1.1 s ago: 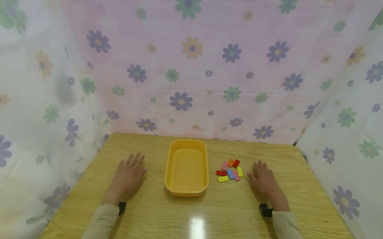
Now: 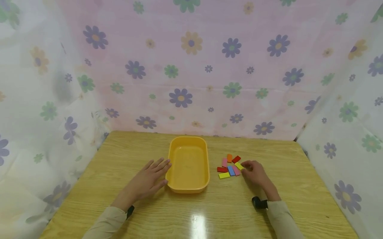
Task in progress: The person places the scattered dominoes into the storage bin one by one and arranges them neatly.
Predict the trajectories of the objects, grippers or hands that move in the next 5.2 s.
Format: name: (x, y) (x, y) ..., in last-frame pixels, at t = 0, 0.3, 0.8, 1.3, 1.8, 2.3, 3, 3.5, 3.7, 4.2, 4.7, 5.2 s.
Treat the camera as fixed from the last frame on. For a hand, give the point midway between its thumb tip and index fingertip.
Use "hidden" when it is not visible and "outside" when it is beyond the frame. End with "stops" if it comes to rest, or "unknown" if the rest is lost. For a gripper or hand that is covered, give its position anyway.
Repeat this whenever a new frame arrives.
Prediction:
yellow domino: (239, 166) (241, 165) (242, 165) (244, 163) (232, 160) (213, 159) (196, 146) (192, 138) (190, 136) (185, 140) (183, 147) (184, 148)
right hand: (238, 167) (239, 167) (241, 166) (243, 165) (230, 163) (212, 162) (194, 148) (191, 139) (188, 138) (184, 141) (182, 148) (183, 148)

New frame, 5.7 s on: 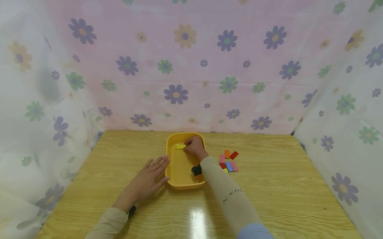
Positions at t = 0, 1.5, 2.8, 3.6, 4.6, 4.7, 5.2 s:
right hand: (180, 147) (180, 147) (207, 133) (234, 151) (230, 155) (231, 155) (234, 156)

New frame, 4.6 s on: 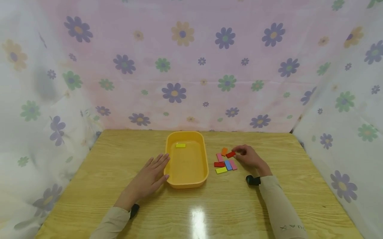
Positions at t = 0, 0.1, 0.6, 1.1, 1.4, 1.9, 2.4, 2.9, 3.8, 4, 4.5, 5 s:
red domino: (230, 155) (231, 154) (234, 153) (227, 153) (216, 156) (195, 143) (180, 125) (177, 138) (180, 150) stops
right hand: (229, 153) (230, 154) (233, 155) (225, 155) (215, 158) (194, 145) (179, 128) (177, 140) (180, 152) stops

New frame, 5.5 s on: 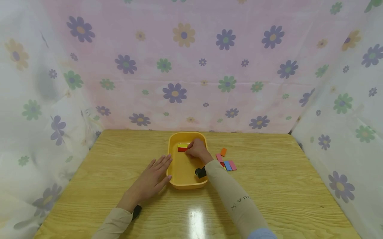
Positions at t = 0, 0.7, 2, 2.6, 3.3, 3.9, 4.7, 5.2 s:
right hand: (183, 152) (183, 151) (187, 140) (225, 156) (230, 168) (230, 168) (233, 167) (235, 162)

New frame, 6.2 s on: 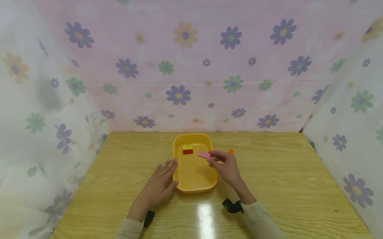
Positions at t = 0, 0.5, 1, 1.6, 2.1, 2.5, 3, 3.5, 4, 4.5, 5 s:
pink domino: (204, 155) (188, 145) (187, 157) stops
right hand: (204, 156) (188, 146) (186, 156) (188, 158) (189, 159) (189, 159) (188, 159) (188, 159) (187, 159) (188, 160) (192, 147)

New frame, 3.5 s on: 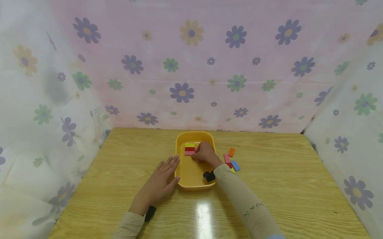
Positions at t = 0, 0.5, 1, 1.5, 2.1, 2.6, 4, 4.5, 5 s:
blue domino: (235, 166) (235, 166) (235, 166) (235, 166) (235, 166) (236, 164) (228, 152) (201, 153) (188, 142)
right hand: (190, 156) (189, 157) (190, 157) (195, 145) (229, 159) (234, 166) (226, 155) (199, 156) (187, 145)

